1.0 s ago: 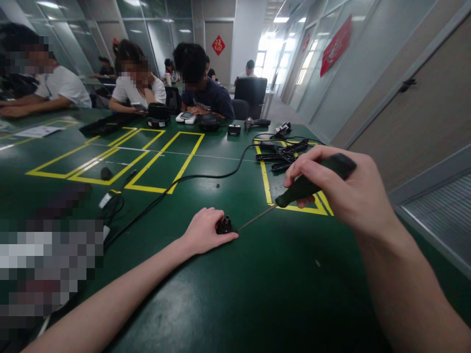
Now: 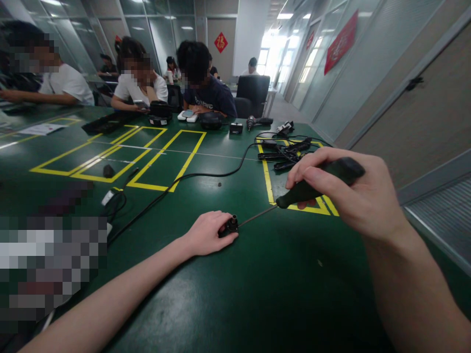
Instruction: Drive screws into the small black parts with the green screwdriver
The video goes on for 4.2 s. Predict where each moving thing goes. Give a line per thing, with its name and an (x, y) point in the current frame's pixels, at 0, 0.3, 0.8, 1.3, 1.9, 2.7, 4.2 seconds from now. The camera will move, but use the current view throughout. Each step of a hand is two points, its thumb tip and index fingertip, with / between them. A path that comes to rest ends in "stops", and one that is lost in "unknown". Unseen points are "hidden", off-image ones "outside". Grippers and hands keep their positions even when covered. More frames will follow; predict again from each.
right hand: (289, 168)/(293, 186) (281, 174)/(290, 189) (293, 179)/(311, 174) (296, 186)/(308, 188) (296, 191)/(309, 192) (304, 192)/(309, 192) (301, 190)/(312, 193)

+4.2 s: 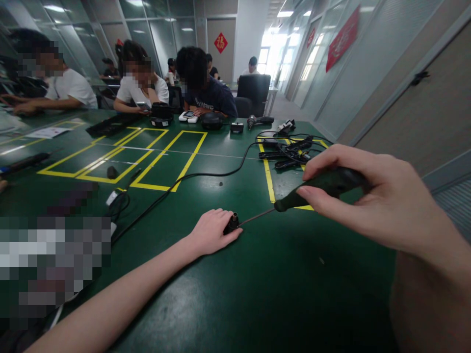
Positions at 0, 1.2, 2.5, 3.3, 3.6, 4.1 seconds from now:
green screwdriver: (305, 194) (303, 192) (302, 191) (301, 190) (299, 191) (296, 190)
right hand: (300, 187)/(312, 190) (295, 181)/(309, 187) (287, 182)/(305, 181) (301, 177)/(309, 179) (295, 181)/(305, 181) (288, 181)/(301, 183)

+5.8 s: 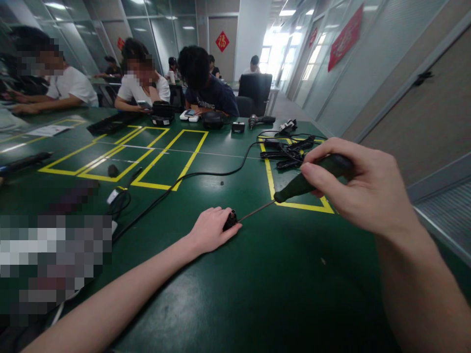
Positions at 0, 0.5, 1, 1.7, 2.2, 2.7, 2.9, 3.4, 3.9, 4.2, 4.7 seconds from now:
green screwdriver: (301, 184) (295, 182) (294, 181) (290, 178) (290, 178) (290, 179) (292, 179) (290, 180) (293, 182) stops
small black part: (230, 220) (227, 215) (227, 213) (223, 210) stops
left hand: (240, 226)/(228, 225) (235, 218)/(225, 219) (234, 216)/(225, 217) (229, 213)/(223, 214) stops
right hand: (297, 167)/(305, 177) (297, 170)/(300, 175) (291, 165)/(301, 174) (285, 174)/(294, 171) (287, 167)/(297, 172) (284, 172)/(295, 175) (282, 165)/(296, 176) (284, 163)/(296, 177) (289, 173)/(293, 178) (288, 177)/(293, 180) (290, 179)/(294, 178)

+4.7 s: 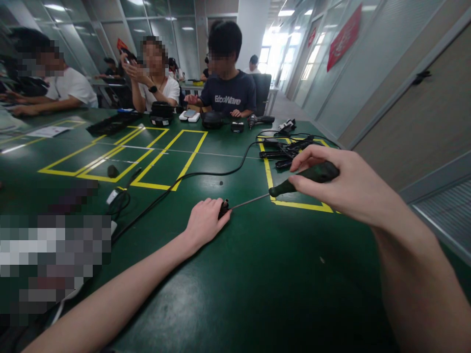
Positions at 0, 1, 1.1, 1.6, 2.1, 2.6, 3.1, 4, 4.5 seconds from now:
green screwdriver: (292, 183) (294, 173) (294, 174) (290, 180) (282, 184) (282, 186) (283, 186) (282, 186) (288, 185)
small black part: (224, 208) (221, 208) (221, 209) (204, 196) (147, 181) (142, 180) (136, 179) (139, 177) (220, 206)
left hand: (228, 211)/(220, 211) (228, 211)/(220, 211) (229, 213)/(222, 209) (211, 199)/(204, 199) (157, 180)/(142, 178) (152, 184)/(141, 165) (147, 187)/(118, 164) (149, 182)/(130, 163) (225, 211)/(222, 202)
right hand: (289, 178)/(293, 177) (290, 164)/(298, 168) (290, 164)/(297, 168) (283, 168)/(294, 174) (277, 177)/(280, 179) (276, 177)/(281, 179) (276, 177)/(281, 180) (276, 177)/(281, 180) (280, 177)/(285, 182)

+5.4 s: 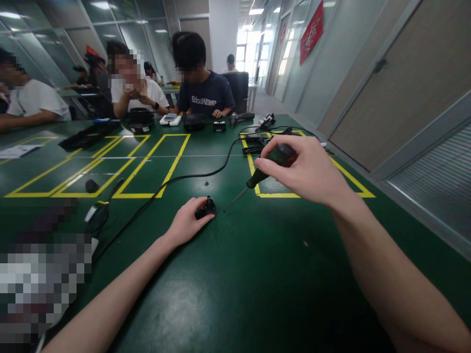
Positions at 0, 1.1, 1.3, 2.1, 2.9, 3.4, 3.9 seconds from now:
left hand: (212, 215)/(211, 203) (214, 216)/(214, 207) (214, 216)/(215, 209) (216, 216)/(218, 206) (217, 216)/(212, 213) stops
right hand: (254, 163)/(262, 168) (249, 158)/(259, 163) (246, 153)/(262, 163) (260, 155)/(270, 165) (258, 158)/(269, 166) (259, 161)/(269, 165) (260, 161)/(273, 168)

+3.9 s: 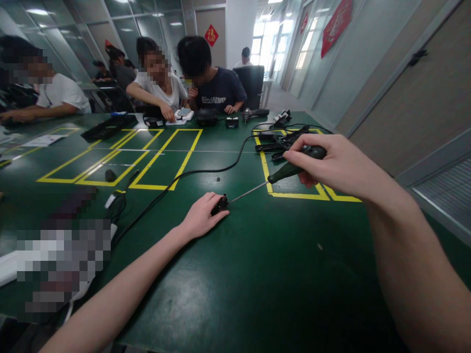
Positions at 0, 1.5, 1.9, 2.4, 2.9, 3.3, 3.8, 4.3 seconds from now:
right hand: (279, 158)/(291, 166) (279, 159)/(290, 168) (281, 164)/(288, 167) (284, 166)/(285, 162) (282, 167)/(281, 161) (277, 158)/(286, 166) stops

